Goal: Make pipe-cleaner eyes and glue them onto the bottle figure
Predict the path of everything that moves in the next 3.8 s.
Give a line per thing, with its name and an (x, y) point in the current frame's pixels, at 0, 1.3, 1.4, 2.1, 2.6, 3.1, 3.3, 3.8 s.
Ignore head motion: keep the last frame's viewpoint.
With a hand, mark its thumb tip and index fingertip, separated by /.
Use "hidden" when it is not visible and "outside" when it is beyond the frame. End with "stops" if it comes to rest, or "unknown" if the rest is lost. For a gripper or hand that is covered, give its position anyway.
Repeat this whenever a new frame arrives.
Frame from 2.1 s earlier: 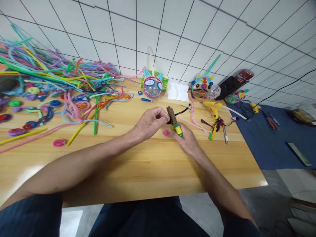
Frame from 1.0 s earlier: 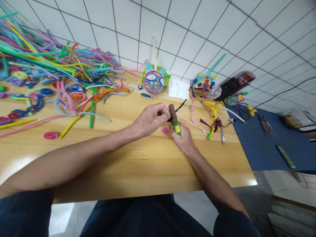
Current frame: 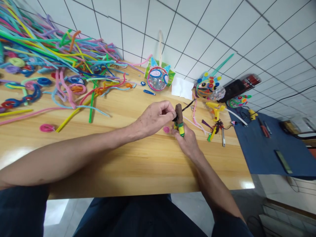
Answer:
green and yellow pliers: (180, 125) (186, 134) (185, 134) (184, 150) stops
black pipe-cleaner coil: (175, 118) (174, 118) (174, 119) (173, 126) (176, 131) (172, 120) (172, 117) (171, 122)
short black pipe-cleaner piece: (188, 106) (183, 107) (181, 109) (176, 111) (175, 111) (190, 99) (181, 102) (177, 106)
left hand: (173, 115)/(172, 117) (175, 115)/(172, 116) (175, 117)/(172, 118) (174, 124)/(171, 126) (177, 128)/(173, 130) (173, 118)/(170, 120) (172, 114)/(169, 117) (174, 119)/(169, 121)
right hand: (172, 129)/(173, 129) (186, 137)/(187, 141) (185, 134)/(187, 136) (175, 114)/(179, 119) (176, 115)/(180, 120) (191, 103)/(193, 105) (183, 106)/(185, 102) (172, 122)/(171, 118)

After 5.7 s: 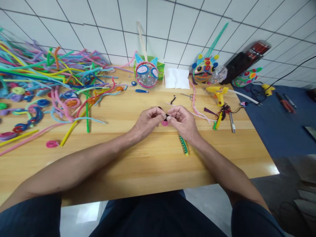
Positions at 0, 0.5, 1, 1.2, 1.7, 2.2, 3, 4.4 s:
black pipe-cleaner coil: (166, 118) (165, 121) (166, 118) (166, 117) (165, 117) (165, 117) (164, 119) (163, 124)
left hand: (167, 116)/(164, 119) (165, 118)/(163, 122) (166, 116)/(163, 119) (166, 116)/(163, 119) (168, 115)/(163, 117) (170, 116)/(164, 118) (165, 120)/(161, 122) (161, 123)/(162, 127)
right hand: (166, 119)/(168, 114) (165, 122)/(166, 117) (167, 118)/(168, 113) (167, 119)/(167, 113) (166, 119)/(163, 115) (166, 118)/(164, 115) (165, 119)/(163, 118) (165, 124)/(166, 125)

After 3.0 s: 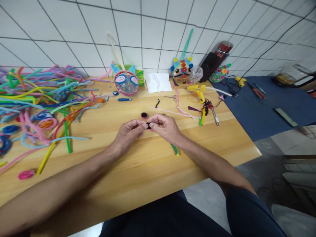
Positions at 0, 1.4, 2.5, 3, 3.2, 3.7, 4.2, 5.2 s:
yellow hot glue gun: (197, 90) (197, 90) (197, 90) (199, 89) (204, 80) (167, 100) (165, 105) (166, 105)
right hand: (150, 125)/(148, 124) (151, 129)/(152, 130) (162, 112)/(165, 117) (197, 96)/(201, 92) (200, 87)/(199, 85) (166, 109)/(171, 106) (168, 111)/(171, 110) (168, 111)/(171, 111)

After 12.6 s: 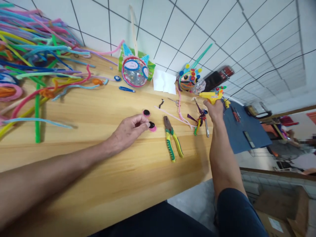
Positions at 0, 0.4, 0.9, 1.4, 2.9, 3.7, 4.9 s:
black pipe-cleaner coil: (152, 124) (152, 125) (151, 125) (154, 128) (155, 132) (155, 133) (154, 135)
yellow hot glue gun: (212, 96) (200, 98) (199, 101) stops
left hand: (150, 124)/(149, 129) (151, 124)/(148, 130) (150, 124)/(148, 129) (150, 129)/(152, 130) (153, 133)/(154, 134) (155, 134)/(153, 137) (152, 135)/(151, 139)
right hand: (205, 101)/(207, 101) (197, 102)/(199, 101) (194, 115)/(194, 114) (156, 131)/(156, 128) (158, 133)/(158, 135) stops

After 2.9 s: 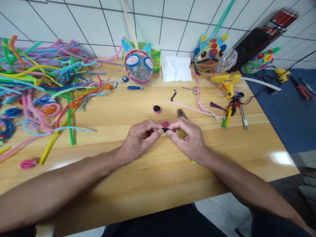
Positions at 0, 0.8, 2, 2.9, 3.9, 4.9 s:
left hand: (162, 132)/(164, 132) (164, 132)/(164, 135) (162, 133)/(162, 138) (160, 133)/(161, 136) (161, 133)/(160, 138) (161, 135)/(160, 141)
right hand: (169, 130)/(169, 132) (171, 130)/(168, 134) (171, 131)/(168, 135) (171, 132)/(170, 133) (172, 130)/(168, 131) (176, 126)/(177, 133)

